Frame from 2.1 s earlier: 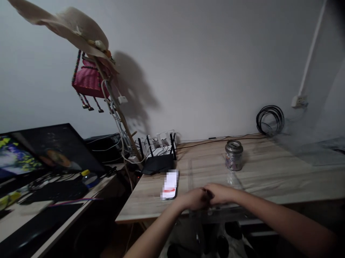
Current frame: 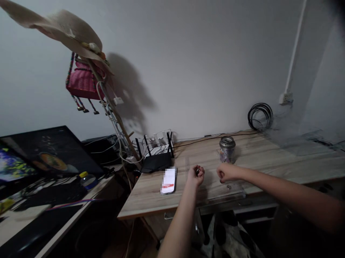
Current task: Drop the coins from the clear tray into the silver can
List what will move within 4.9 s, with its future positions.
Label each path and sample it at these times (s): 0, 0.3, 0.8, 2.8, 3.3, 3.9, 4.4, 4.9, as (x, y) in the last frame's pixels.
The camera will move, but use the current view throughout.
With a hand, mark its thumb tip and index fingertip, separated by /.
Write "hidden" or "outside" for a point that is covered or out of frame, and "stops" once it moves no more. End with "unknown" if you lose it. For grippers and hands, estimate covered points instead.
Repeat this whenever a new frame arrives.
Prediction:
handful of coins: (197, 171) (198, 174) (192, 177) (184, 176) (196, 161) stops
small metal coin: hidden hidden hidden hidden (200, 156) (214, 137) (224, 137) hidden
left hand: (199, 166)/(198, 167) (200, 169)/(199, 168) (192, 173)/(193, 170) (184, 171)/(183, 170) (197, 158)/(202, 157) (201, 157)/(200, 157) stops
right hand: (223, 183)/(222, 181) (214, 170)/(213, 169) (222, 182)/(220, 181) (197, 203)/(194, 200) (201, 157)/(200, 157) (215, 138)/(213, 138) (225, 137)/(226, 137) (201, 159)/(200, 159)

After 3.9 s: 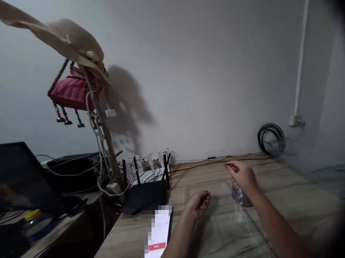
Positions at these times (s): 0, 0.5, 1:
small metal coin: (226, 165) (239, 166) hidden
right hand: (227, 167)/(224, 166) (241, 166)/(240, 164) (209, 198)/(207, 199)

